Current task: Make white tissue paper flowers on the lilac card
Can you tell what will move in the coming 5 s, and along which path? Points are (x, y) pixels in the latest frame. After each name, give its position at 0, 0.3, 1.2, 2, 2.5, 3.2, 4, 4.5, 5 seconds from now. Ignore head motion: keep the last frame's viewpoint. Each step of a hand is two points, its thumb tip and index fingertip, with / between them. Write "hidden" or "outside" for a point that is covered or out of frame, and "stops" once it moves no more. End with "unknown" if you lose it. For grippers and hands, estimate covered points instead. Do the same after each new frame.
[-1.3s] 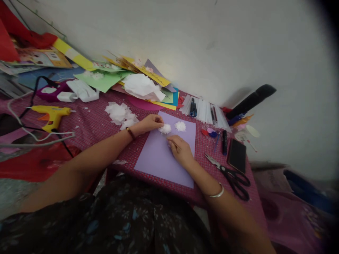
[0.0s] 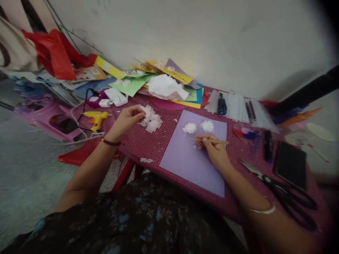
thin wooden stick: (209, 140) (208, 140) (208, 140) (201, 140) (204, 135) (206, 136) (203, 137) (196, 144) (192, 142)
small white tissue paper square: hidden hidden hidden (184, 111) (185, 123) (188, 131) stops
left hand: (146, 115)/(144, 116) (148, 131)/(151, 130) (158, 131)/(154, 130) (187, 116)/(183, 114) (184, 123)/(183, 124) (183, 130)/(185, 131) (182, 133)/(186, 131) (183, 126)/(183, 126) (182, 127)/(183, 127)
right hand: (202, 137)/(198, 138) (201, 137)/(198, 138) (200, 138)/(197, 139) (199, 140)/(193, 139) (201, 135)/(195, 132) (203, 135)/(198, 133) (199, 137)/(194, 136) (195, 143)/(189, 140) (192, 143)/(187, 139)

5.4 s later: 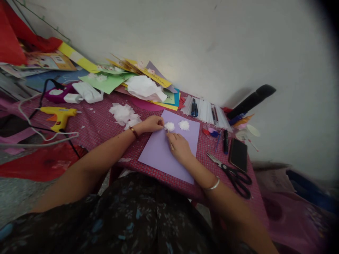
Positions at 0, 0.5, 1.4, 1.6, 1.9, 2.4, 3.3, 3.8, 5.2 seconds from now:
thin wooden stick: (171, 139) (172, 141) (187, 134) (185, 135) (187, 134) (190, 134) (184, 137) (185, 137) (184, 141)
left hand: (161, 128)/(162, 128) (166, 130)/(163, 129) (166, 129)/(165, 130) (165, 128)/(165, 129) (164, 128)/(165, 129) (167, 129)/(166, 129) (173, 124)/(173, 129) (179, 154)/(173, 154) (178, 156)/(172, 158)
right hand: (170, 140)/(166, 136) (171, 141)/(166, 138) (184, 131)/(180, 132) (182, 132)/(178, 133) (184, 131)/(180, 132) (186, 130)/(182, 131) (179, 135)/(175, 135) (181, 135)/(175, 133) (177, 139)/(179, 144)

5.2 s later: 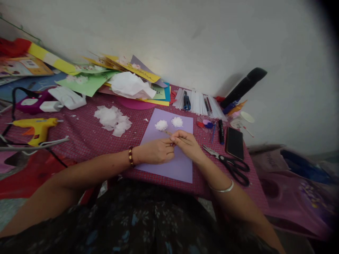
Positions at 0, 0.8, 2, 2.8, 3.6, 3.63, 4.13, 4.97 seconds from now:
thin wooden stick: (177, 138) (185, 134) (188, 136) (186, 136) (185, 139) (184, 140) (189, 138) (199, 129)
left hand: (173, 154)/(167, 158) (166, 119)/(165, 128) (171, 121)/(166, 132) (163, 119)/(162, 130) (182, 134)/(175, 136) (181, 134)/(173, 136) (167, 125)/(163, 132) (119, 176)/(123, 157)
right hand: (170, 138)/(173, 142) (176, 132)/(174, 133) (183, 135)/(181, 139) (179, 134)/(178, 135) (178, 137)/(175, 141) (178, 137)/(175, 141) (178, 138)/(174, 136) (194, 124)/(191, 125)

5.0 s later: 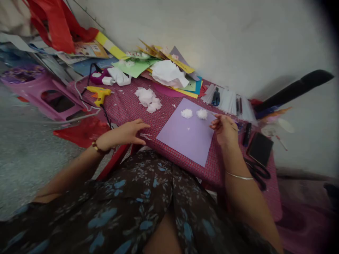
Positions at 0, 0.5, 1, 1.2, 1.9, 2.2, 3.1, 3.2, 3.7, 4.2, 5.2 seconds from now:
thin wooden stick: (225, 121) (212, 122) (209, 107) (218, 112) (231, 139) (228, 126) (233, 113) (232, 113) (227, 117) (225, 120) (223, 116)
left hand: (147, 140)/(151, 128) (191, 115)/(185, 113) (184, 76)/(178, 82) (187, 85)/(178, 91) (176, 104)/(176, 105) (181, 106)/(182, 107) (189, 127)/(187, 129) (190, 128)/(189, 130) (191, 131)/(190, 134) (163, 105)/(165, 105) (146, 84)/(145, 87)
right hand: (221, 114)/(216, 116) (204, 125)/(200, 130) (205, 125)/(200, 130) (207, 123)/(203, 127) (211, 149)/(205, 150) (215, 138)/(208, 140) (220, 125)/(216, 126) (219, 125)/(215, 127) (216, 127)/(213, 129) stops

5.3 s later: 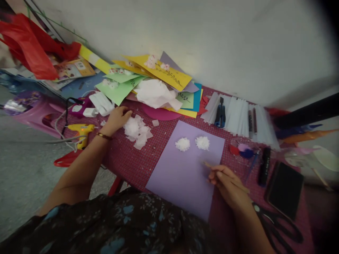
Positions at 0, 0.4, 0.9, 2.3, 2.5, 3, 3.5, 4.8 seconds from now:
thin wooden stick: (227, 177) (227, 176) (234, 176) (241, 185) (226, 178) stops
left hand: (131, 112)/(131, 113) (142, 122)/(139, 124) (173, 143)/(175, 138) (166, 171)/(167, 162) (167, 170)/(168, 163) (165, 165)/(167, 163) stops
right hand: (216, 171)/(212, 170) (214, 171)/(210, 171) (222, 172)/(212, 168) (227, 187)/(218, 178) (231, 189)/(219, 178) (217, 182)/(210, 172) (209, 180)/(204, 172) (208, 183)/(202, 184)

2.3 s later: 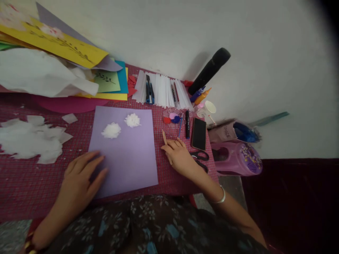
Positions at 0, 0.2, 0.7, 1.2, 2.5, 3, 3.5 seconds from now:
left hand: (105, 170)/(105, 159) (106, 168)/(106, 160) (98, 164)/(103, 161) (97, 161)/(102, 159) (101, 163)/(105, 161) stops
right hand: (167, 152)/(161, 149) (170, 152)/(161, 148) (159, 152)/(153, 147) (153, 154)/(148, 150) (144, 158)/(141, 161) (124, 163)/(136, 171) (123, 167)/(132, 170)

